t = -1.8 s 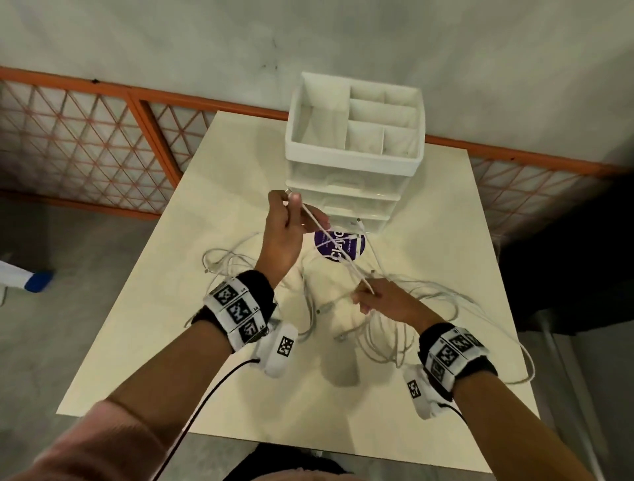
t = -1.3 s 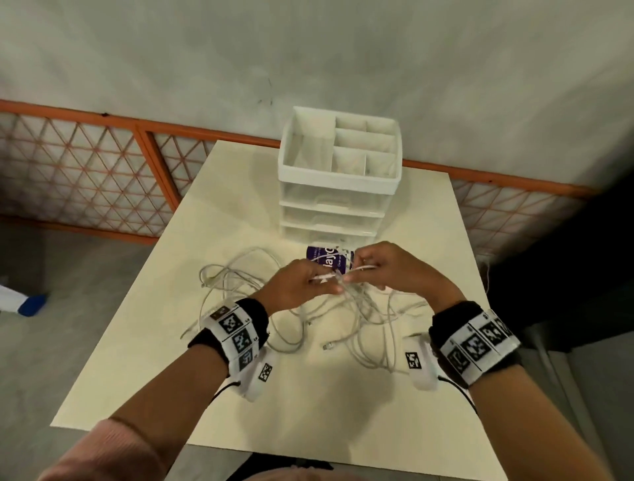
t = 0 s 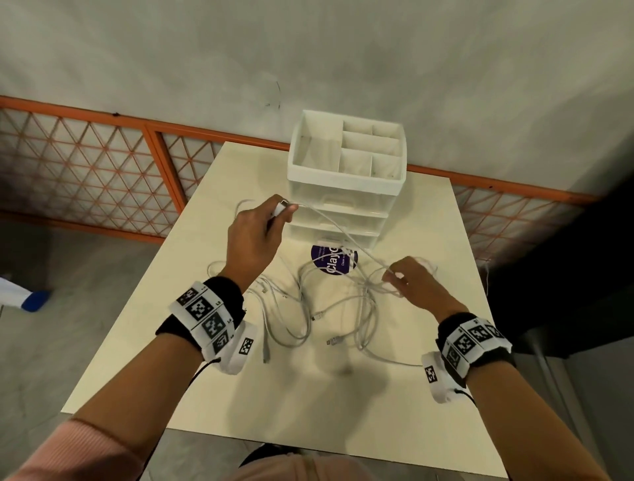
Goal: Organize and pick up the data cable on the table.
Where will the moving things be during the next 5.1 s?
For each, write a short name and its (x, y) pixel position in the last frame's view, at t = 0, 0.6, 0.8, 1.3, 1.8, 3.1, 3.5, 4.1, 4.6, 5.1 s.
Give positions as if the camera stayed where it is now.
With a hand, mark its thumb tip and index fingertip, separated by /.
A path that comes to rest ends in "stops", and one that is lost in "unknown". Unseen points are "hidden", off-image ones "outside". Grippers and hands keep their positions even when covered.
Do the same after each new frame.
bunch of white data cables: (337, 283) (335, 293) (327, 293) (308, 298) (321, 291) (324, 289) (324, 282) (340, 292) (339, 286) (346, 292)
left hand: (292, 205)/(285, 222) (266, 236)/(258, 259) (254, 234)/(246, 260) (257, 259)/(244, 277) (315, 272)/(297, 255) (323, 273)/(315, 274) (270, 213)/(258, 223) (355, 281)/(356, 264) (263, 206)/(267, 217) (362, 255)/(368, 246)
right hand: (387, 276)/(387, 283) (416, 230)/(416, 245) (398, 219)/(387, 228) (331, 312)/(330, 303) (331, 256)/(336, 252) (339, 245)/(352, 253) (365, 272)/(388, 280) (351, 271)/(357, 276) (414, 245)/(415, 259) (365, 223)/(365, 244)

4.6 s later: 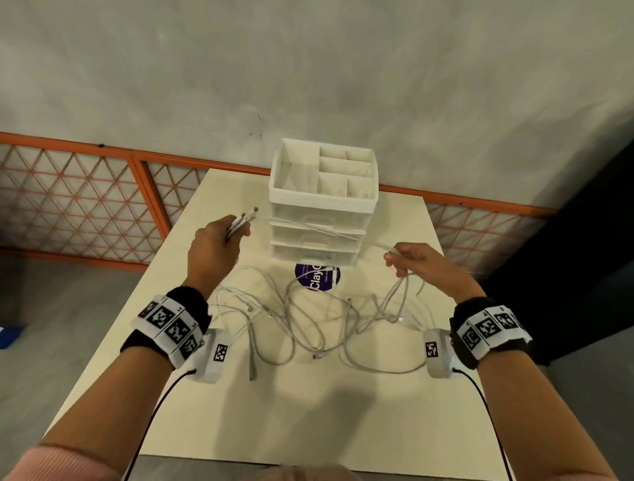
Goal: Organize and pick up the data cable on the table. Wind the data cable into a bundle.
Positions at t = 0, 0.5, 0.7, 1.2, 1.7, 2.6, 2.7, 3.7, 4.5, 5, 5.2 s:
bunch of white data cables: (317, 298) (322, 302) (317, 298) (315, 305) (306, 347) (296, 342) (297, 343) (307, 334) (294, 322) (311, 318) (315, 314)
left hand: (242, 225)/(246, 235) (336, 266)/(341, 257) (311, 231)/(306, 251) (284, 301)/(270, 308) (268, 387)/(245, 387) (307, 317)/(280, 321) (314, 296)/(283, 304) (322, 284)/(332, 307) (300, 230)/(289, 262) (320, 307)/(310, 305) (304, 259)/(298, 275)
right hand: (386, 256)/(388, 269) (337, 236)/(338, 255) (347, 258)/(355, 264) (404, 251)/(392, 252) (369, 387)/(378, 390) (345, 315)/(337, 316) (333, 317)/(327, 315) (320, 274)/(317, 266) (287, 331)/(300, 341) (327, 282)/(343, 291) (331, 276)/(355, 286)

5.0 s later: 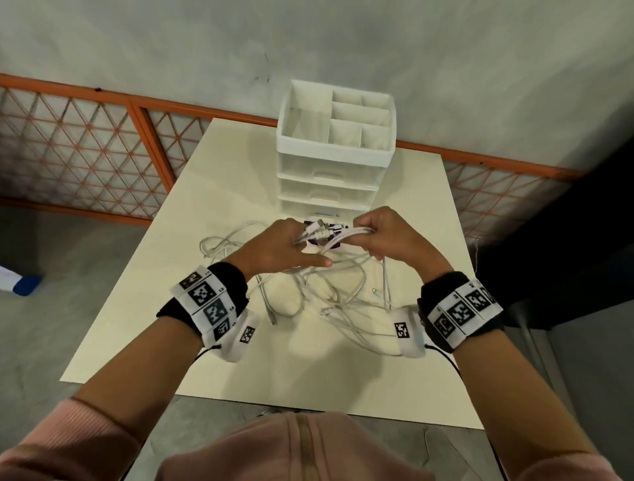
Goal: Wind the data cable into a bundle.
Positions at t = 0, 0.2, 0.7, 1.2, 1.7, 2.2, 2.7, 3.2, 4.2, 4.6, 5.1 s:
bunch of white data cables: (322, 273) (326, 269) (323, 259) (329, 255) (329, 240) (330, 240) (321, 236) (310, 249) (293, 311) (289, 303) (292, 294)
left hand: (332, 262)/(322, 260) (317, 213)/(310, 229) (255, 181)/(258, 197) (341, 234)/(332, 200) (306, 170)/(304, 173) (331, 169)/(324, 171) (279, 134)/(279, 146) (271, 199)/(271, 205) (265, 346)/(268, 336) (312, 278)/(287, 281) (309, 227)/(301, 250)
right hand: (340, 238)/(356, 247) (344, 232)/(369, 243) (378, 239)/(393, 252) (359, 221)/(370, 232) (380, 230)/(380, 229) (370, 258)/(389, 195) (364, 240)/(369, 258) (427, 205)/(426, 245) (350, 311)/(346, 301) (329, 260)/(330, 253) (295, 258)/(306, 250)

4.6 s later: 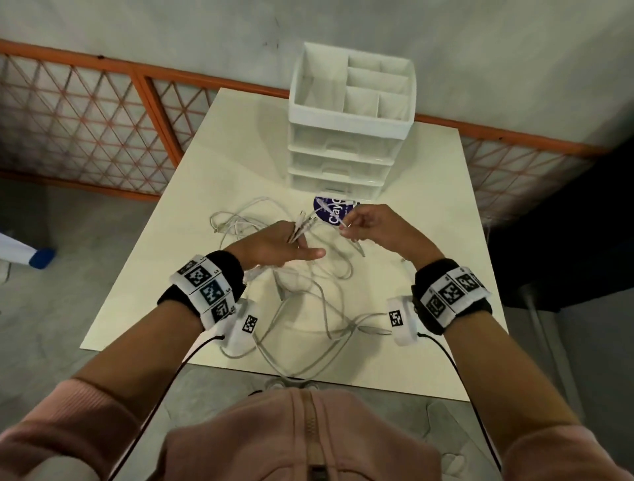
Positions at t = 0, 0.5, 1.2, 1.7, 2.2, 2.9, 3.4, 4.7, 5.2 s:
bunch of white data cables: (302, 278) (306, 268) (306, 273) (312, 273) (311, 272) (313, 270) (308, 268) (309, 277) (266, 289)
left hand: (326, 253)/(300, 256) (324, 200)/(316, 224) (287, 172)/(302, 192) (288, 173)/(278, 202) (276, 188)/(251, 206) (313, 195)/(312, 203) (273, 206)/(271, 213) (269, 309)/(247, 298) (224, 274)/(211, 276)
right hand: (343, 235)/(344, 228) (308, 233)/(320, 224) (312, 227)/(324, 241) (358, 172)/(378, 195) (371, 174)/(393, 202) (325, 158)/(336, 192) (381, 170)/(374, 179) (378, 315)/(389, 311) (276, 253)/(273, 255)

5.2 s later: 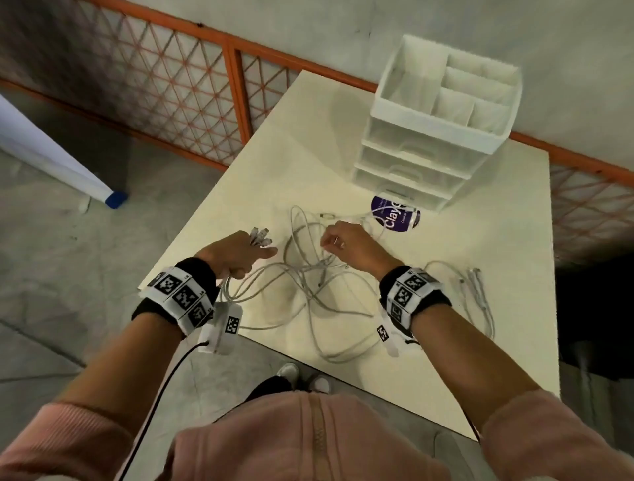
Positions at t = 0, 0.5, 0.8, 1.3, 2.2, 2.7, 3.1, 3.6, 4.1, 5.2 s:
bunch of white data cables: (312, 278) (311, 279) (317, 272) (351, 266) (360, 269) (393, 277) (381, 280) (367, 276) (383, 240) (442, 195)
left hand: (276, 253)/(264, 253) (277, 245)/(263, 252) (304, 219)/(274, 224) (354, 171)/(360, 196) (315, 128)/(317, 161) (361, 174)/(338, 186) (320, 178)/(309, 180) (392, 148)/(371, 174) (377, 104)/(370, 138) (400, 115)/(384, 138)
right hand: (329, 245)/(325, 246) (344, 228)/(340, 217) (335, 197)/(336, 198) (354, 187)/(367, 187) (433, 187)/(439, 195) (468, 172)/(501, 183) (478, 248)/(499, 275) (368, 234)/(371, 214) (365, 232)/(372, 243) (417, 215)/(428, 224)

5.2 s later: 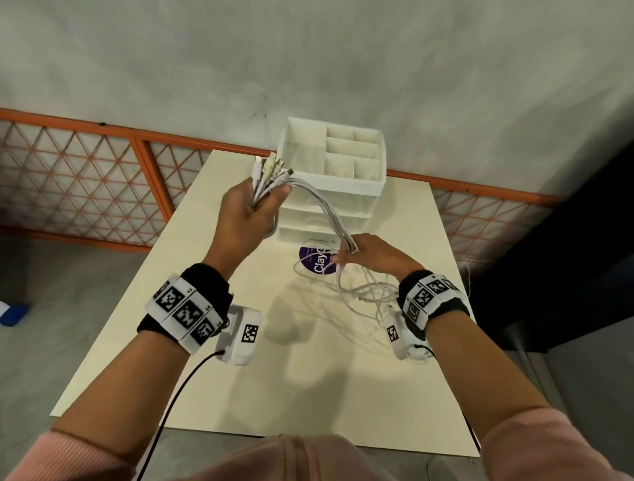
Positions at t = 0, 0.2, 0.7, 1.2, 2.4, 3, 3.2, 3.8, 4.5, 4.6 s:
bunch of white data cables: (342, 238) (339, 232) (326, 266) (336, 258) (322, 227) (333, 266) (338, 266) (299, 232) (326, 208) (322, 208)
left hand: (286, 185)/(278, 206) (249, 171)/(246, 194) (281, 255)/(258, 231) (311, 231)/(310, 227) (266, 191)/(254, 200) (325, 264)/(330, 252) (317, 246)/(317, 241) (275, 204)/(265, 205) (318, 175)/(318, 164) (311, 171)/(311, 159)
right hand: (331, 258)/(343, 263) (342, 256)/(358, 268) (343, 251)/(352, 268) (337, 224)/(331, 255) (339, 260)/(352, 271) (337, 272)/(334, 270) (353, 265)/(344, 259) (384, 293)/(382, 289) (331, 211)/(333, 191) (327, 219)/(327, 214)

